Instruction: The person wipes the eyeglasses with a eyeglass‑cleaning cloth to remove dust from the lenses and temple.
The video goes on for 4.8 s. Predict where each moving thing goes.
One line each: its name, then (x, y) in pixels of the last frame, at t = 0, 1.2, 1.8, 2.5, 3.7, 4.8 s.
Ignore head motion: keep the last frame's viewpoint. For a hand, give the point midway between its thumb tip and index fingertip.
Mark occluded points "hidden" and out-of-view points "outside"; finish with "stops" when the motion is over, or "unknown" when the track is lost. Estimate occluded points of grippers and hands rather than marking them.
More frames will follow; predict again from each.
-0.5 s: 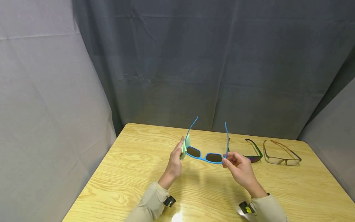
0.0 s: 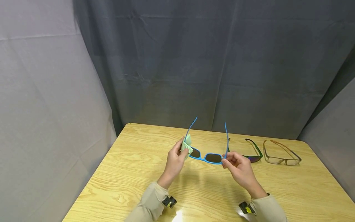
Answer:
blue-framed sunglasses: (203, 159) (200, 161) (199, 161) (199, 164) (199, 168) (198, 172)
light green cleaning cloth: (187, 146) (184, 149) (182, 147) (181, 145) (181, 140) (180, 137)
right hand: (227, 158) (223, 159) (222, 158) (221, 160) (220, 163) (218, 164)

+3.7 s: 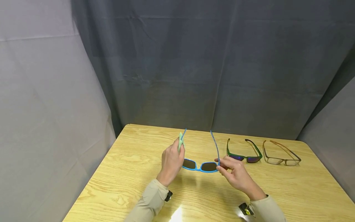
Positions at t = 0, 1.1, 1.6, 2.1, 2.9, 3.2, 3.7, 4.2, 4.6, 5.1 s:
blue-framed sunglasses: (199, 169) (198, 173) (198, 174) (201, 181) (211, 179) (215, 180) (219, 179) (220, 178) (220, 179) (222, 182)
light green cleaning cloth: (181, 141) (180, 138) (179, 138) (177, 135) (188, 140) (201, 147) (209, 155) (208, 157) (211, 158) (211, 159)
left hand: (187, 144) (186, 139) (185, 138) (184, 137) (193, 140) (205, 148) (212, 156) (214, 159) stops

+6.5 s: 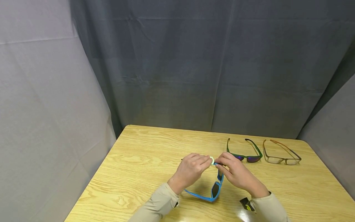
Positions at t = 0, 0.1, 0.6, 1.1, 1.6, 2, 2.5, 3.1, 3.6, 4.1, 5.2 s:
blue-framed sunglasses: (220, 183) (220, 183) (220, 184) (221, 184) (221, 184) (221, 185) (222, 185) (223, 187) (226, 190) (227, 189) (231, 190)
light green cleaning cloth: (212, 160) (211, 160) (210, 160) (208, 159) (207, 158) (205, 158) (204, 157) (202, 157) (200, 157) (198, 155) (193, 155)
left hand: (214, 160) (213, 159) (212, 159) (210, 158) (209, 157) (207, 156) (206, 156) (204, 156) (203, 156) (202, 155) (197, 154)
right hand: (219, 164) (219, 164) (220, 165) (221, 164) (222, 164) (223, 164) (223, 164) (225, 165) (227, 165) (228, 164) (233, 164)

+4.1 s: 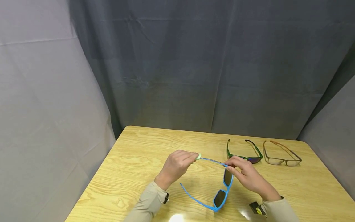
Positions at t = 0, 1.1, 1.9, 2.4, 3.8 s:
blue-framed sunglasses: (227, 191) (231, 192) (248, 200) (253, 201) (262, 203)
light green cleaning cloth: (199, 157) (193, 157) (186, 164) (187, 166) (192, 183)
left hand: (203, 156) (197, 155) (191, 163) (192, 166) (202, 176)
right hand: (229, 165) (233, 166) (253, 172) (264, 179) (279, 191)

